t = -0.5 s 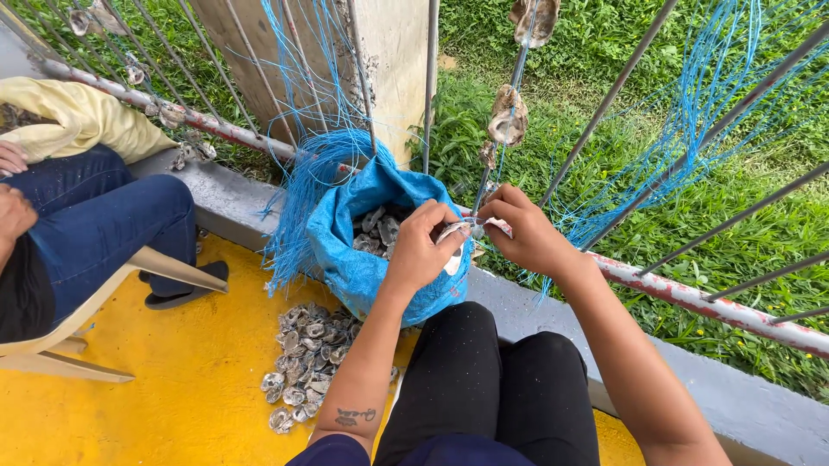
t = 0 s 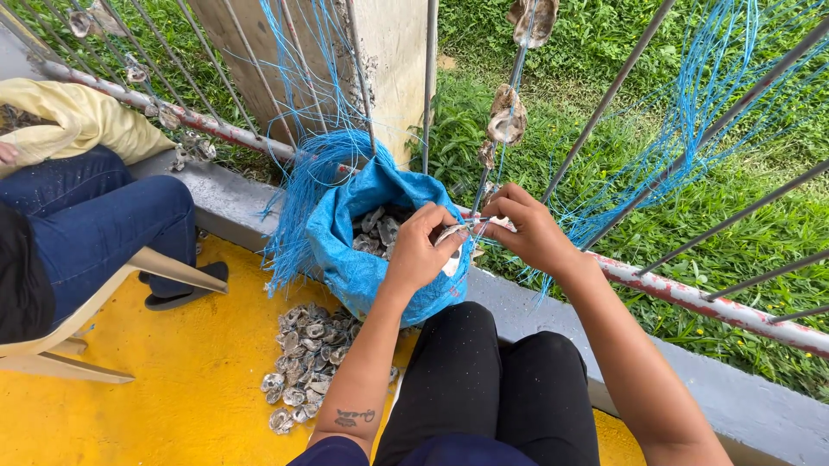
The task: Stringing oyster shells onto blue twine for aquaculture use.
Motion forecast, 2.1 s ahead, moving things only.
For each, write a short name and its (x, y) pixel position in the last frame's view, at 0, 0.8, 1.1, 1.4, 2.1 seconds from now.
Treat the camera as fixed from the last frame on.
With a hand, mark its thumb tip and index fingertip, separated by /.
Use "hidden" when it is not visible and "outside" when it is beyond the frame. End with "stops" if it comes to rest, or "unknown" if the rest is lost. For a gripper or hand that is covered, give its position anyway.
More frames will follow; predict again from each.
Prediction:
blue twine strung with oyster shells: (501, 155) (515, 155) (517, 158) (527, 159) (520, 165)
small oyster shell: (500, 224) (511, 219) (520, 217) stops
handful of white oyster shells: (451, 237) (472, 264) (480, 270) (480, 274) (500, 290)
left hand: (467, 233)/(454, 234) (489, 265)/(475, 259) (493, 271)/(479, 265) (494, 275)/(479, 270) (515, 290)/(500, 283)
right hand: (482, 231)/(484, 218) (522, 214)/(502, 214) (555, 207)/(533, 218) (563, 213)/(543, 219) (532, 328)/(518, 329)

